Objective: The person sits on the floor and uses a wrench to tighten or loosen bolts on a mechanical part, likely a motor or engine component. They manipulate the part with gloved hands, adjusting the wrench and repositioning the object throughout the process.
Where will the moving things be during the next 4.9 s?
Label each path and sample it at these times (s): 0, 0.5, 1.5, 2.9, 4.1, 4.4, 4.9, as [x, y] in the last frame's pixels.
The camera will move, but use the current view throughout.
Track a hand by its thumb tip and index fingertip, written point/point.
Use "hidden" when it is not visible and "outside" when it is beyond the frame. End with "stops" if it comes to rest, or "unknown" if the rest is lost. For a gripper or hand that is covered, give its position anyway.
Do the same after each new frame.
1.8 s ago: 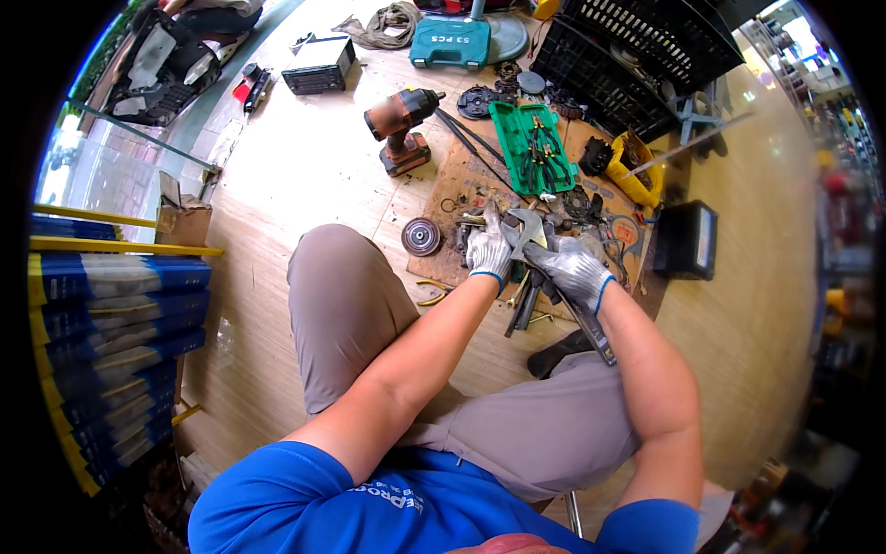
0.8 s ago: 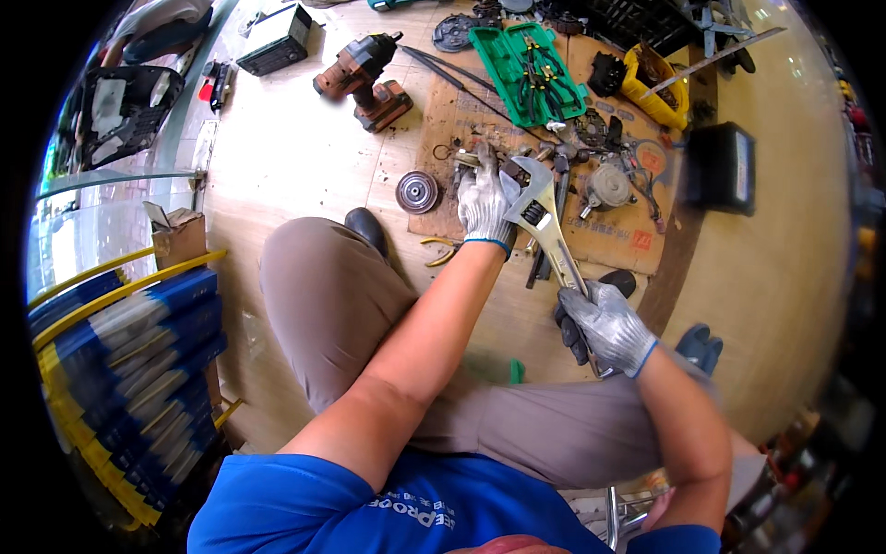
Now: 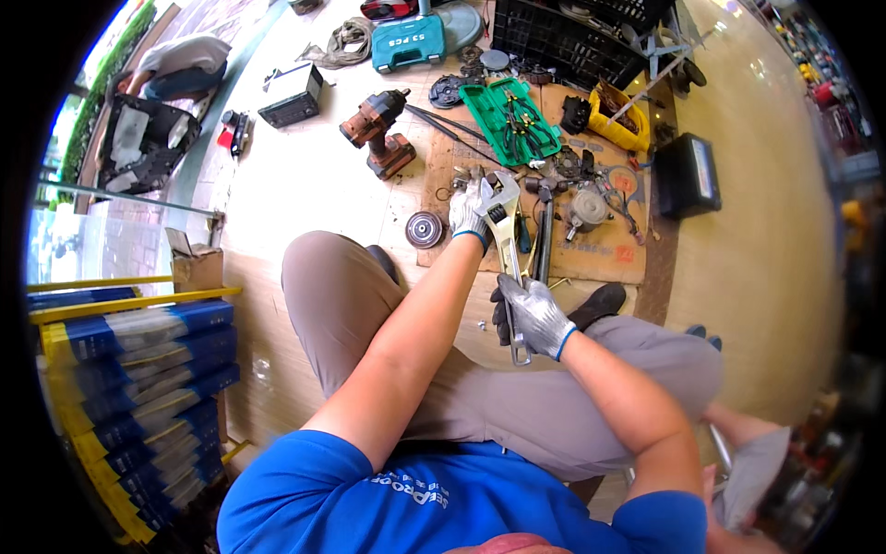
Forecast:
large silver adjustable wrench: [509, 263] [489, 266] [485, 264] [531, 252] stops
metal compressor assembly with puller: [482, 205] [476, 205] [490, 204] [490, 202] stops
left hand: [494, 185]/[489, 190] [464, 187]/[471, 179] [431, 187]/[442, 144] [496, 154]/[500, 145] [506, 149]/[497, 150] [496, 153]/[508, 143] [495, 156]/[498, 147]
right hand: [501, 274]/[497, 300] [487, 272]/[482, 280] [464, 285]/[470, 284] [519, 258]/[521, 268] [531, 246]/[525, 257] stops

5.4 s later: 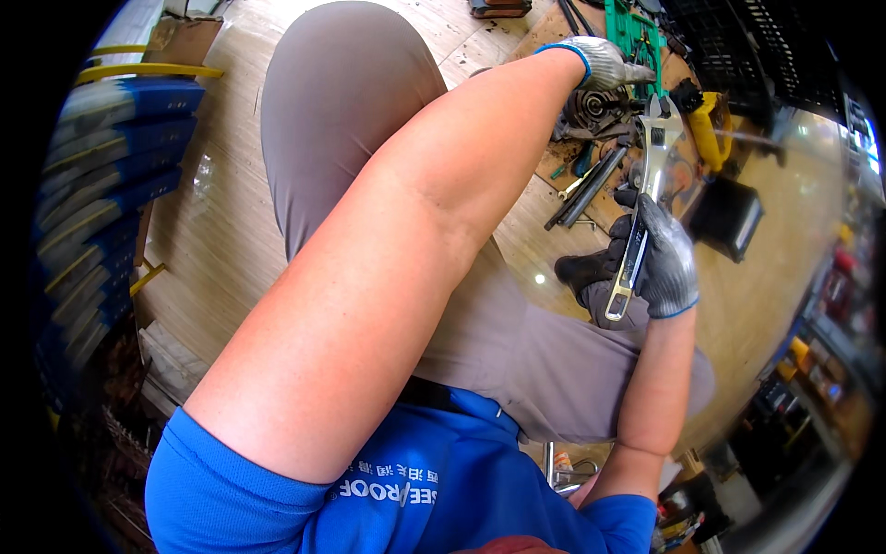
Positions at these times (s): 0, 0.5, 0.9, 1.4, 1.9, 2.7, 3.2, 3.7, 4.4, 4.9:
large silver adjustable wrench: [645, 202] [645, 202] [644, 202] [642, 198] [717, 241] [737, 228] [729, 213] [723, 216] [714, 180] [704, 174]
metal compressor assembly with puller: [594, 109] [592, 110] [592, 111] [592, 109] [590, 112] [665, 157] [670, 167] [655, 160] [661, 164] [604, 123]
left hand: [654, 86]/[616, 65] [653, 84]/[613, 62] [648, 89]/[617, 64] [653, 82]/[614, 62] [652, 81]/[614, 65] [604, 62]/[605, 48] [595, 46]/[586, 37] [558, 36]/[597, 32] [574, 58]/[562, 84] [591, 76]/[570, 79]
right hand: [646, 200]/[624, 198] [645, 199]/[623, 198] [643, 198]/[622, 197] [642, 193]/[624, 191] [744, 233]/[714, 215] [767, 163]/[742, 175] [755, 167]/[758, 140] [748, 176]/[740, 150] [716, 126]/[703, 158] [701, 129]/[688, 151]

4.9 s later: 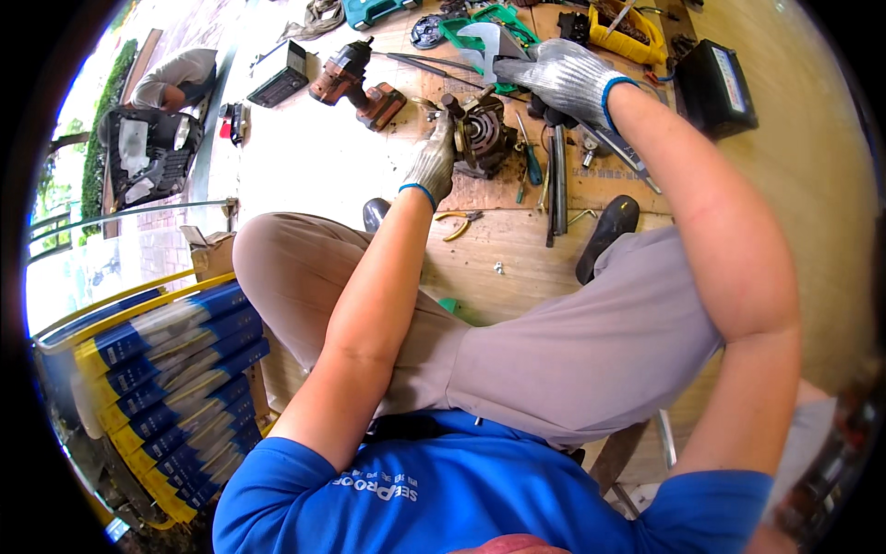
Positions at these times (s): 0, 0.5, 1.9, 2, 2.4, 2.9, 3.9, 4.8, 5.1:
large silver adjustable wrench: [561, 97] [568, 90] [560, 102] [560, 102] [564, 108] [559, 110] [564, 123] [555, 150] [554, 149]
metal compressor assembly with puller: [480, 138] [479, 140] [479, 140] [479, 140] [479, 140] [464, 140] stops
left hand: [447, 115]/[452, 125] [427, 164]/[392, 140] [552, 195]/[552, 205] [553, 195]/[553, 205] [526, 195]/[530, 198] [491, 133]/[487, 124] [494, 121]/[485, 130] [486, 122]/[473, 116] [484, 113]/[477, 115]
right hand: [499, 74]/[533, 94] [506, 71]/[540, 90] [514, 93]/[543, 107] [514, 91]/[543, 106] [519, 98]/[548, 114] [515, 99]/[544, 117] [558, 136]/[567, 143] [565, 173]/[575, 190] [557, 170]/[567, 186]

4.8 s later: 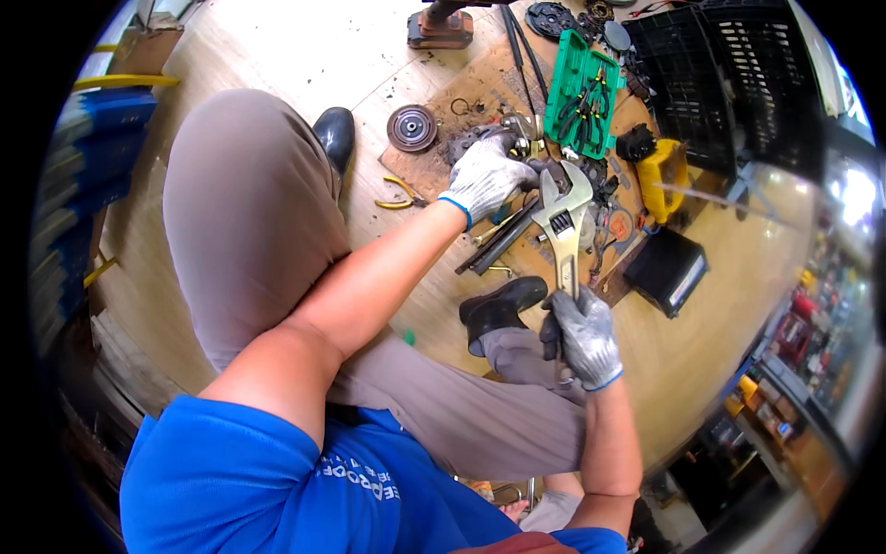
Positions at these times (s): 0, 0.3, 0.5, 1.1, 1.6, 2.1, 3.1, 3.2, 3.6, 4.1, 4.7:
large silver adjustable wrench: [566, 263] [567, 262] [569, 270] [564, 272] [545, 271] [511, 259] [547, 265] [545, 264] [536, 265] [532, 265] [572, 287]
metal compressor assembly with puller: [487, 151] [482, 157] [482, 160] [488, 162] [522, 167] [512, 159] [491, 148] [493, 151] [495, 154] [488, 154] [465, 164]
left hand: [535, 174]/[523, 145] [546, 172]/[530, 154] [542, 181]/[534, 165] [547, 178]/[547, 171] [519, 154]/[525, 143] [515, 150]/[522, 148] [470, 128]/[458, 128] [470, 137]/[462, 138] [477, 155]/[477, 149] [463, 144]/[464, 139] [418, 60]/[432, 66]
right hand: [558, 290]/[551, 304] [555, 282]/[546, 292] [560, 307]/[546, 294] [557, 322]/[539, 320] [535, 318]/[521, 330] [488, 294]/[469, 308] [528, 305]/[507, 300] [530, 297]/[510, 290] [550, 256]/[529, 237] [543, 220]/[535, 224] [569, 240]/[580, 235]

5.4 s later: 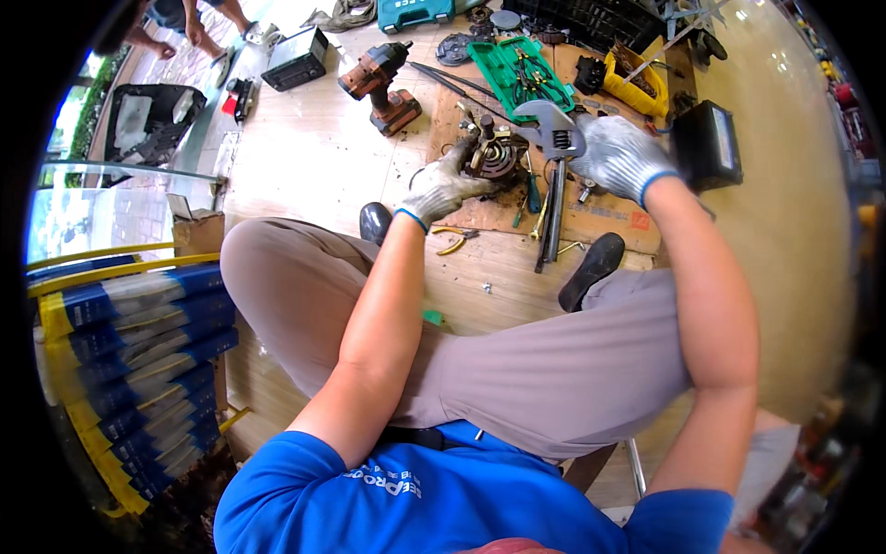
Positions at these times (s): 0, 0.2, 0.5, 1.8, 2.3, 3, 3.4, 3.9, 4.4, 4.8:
large silver adjustable wrench: [609, 159] [597, 161] [588, 147] [568, 138] [563, 137] [567, 137] [566, 135] [568, 137] [567, 147] [567, 148]
dark steel bar: [545, 233] [545, 233] [545, 233] [545, 233] [545, 233] [545, 233] [545, 233] [545, 233] [550, 215] [543, 244]
left hand: [487, 181]/[471, 137] [502, 166]/[473, 139] [499, 152]/[476, 141] [499, 152]/[483, 142] [493, 162]/[452, 151] [531, 193]/[517, 175] [478, 209]/[477, 203] [522, 243]/[516, 246] [552, 256]/[543, 253] [542, 273]/[538, 277]
right hand: [573, 156]/[587, 143] [557, 162]/[569, 146] [547, 153]/[557, 140] [559, 164]/[582, 147] [599, 171]/[614, 151] [603, 169]/[606, 152] [597, 166]/[605, 150] [601, 170]/[613, 150] [610, 176]/[620, 157] [606, 177]/[621, 157]

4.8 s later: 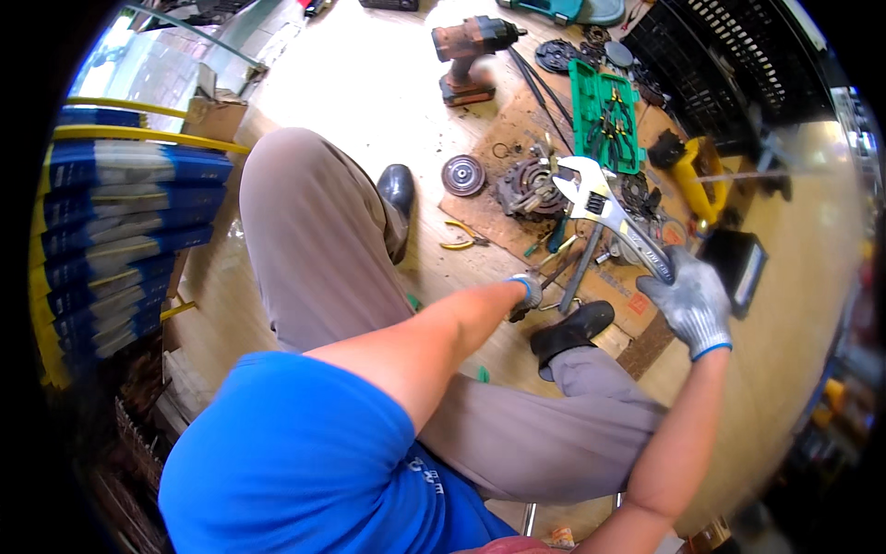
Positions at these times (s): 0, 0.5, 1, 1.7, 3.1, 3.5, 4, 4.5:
large silver adjustable wrench: [626, 231] [637, 227] [628, 231] [637, 243] [573, 270] [599, 271] [601, 265] [602, 264]
dark steel bar: [545, 284] [457, 205] [506, 203] [514, 216] [538, 210] [541, 212] [536, 210] [534, 215]
left hand: [529, 307]/[523, 307] [443, 245]/[431, 244] [504, 222]/[488, 230] [523, 231]/[517, 244] [553, 221]/[548, 235] [550, 235]/[552, 232] [554, 232]/[545, 223] [548, 230]/[552, 215]
right hand: [645, 282]/[666, 268] [646, 270]/[668, 258] [639, 278]/[664, 260] [641, 269]/[666, 255] [536, 293]/[548, 294] [573, 291]/[585, 295] [575, 293]/[590, 296] [574, 291]/[595, 297]

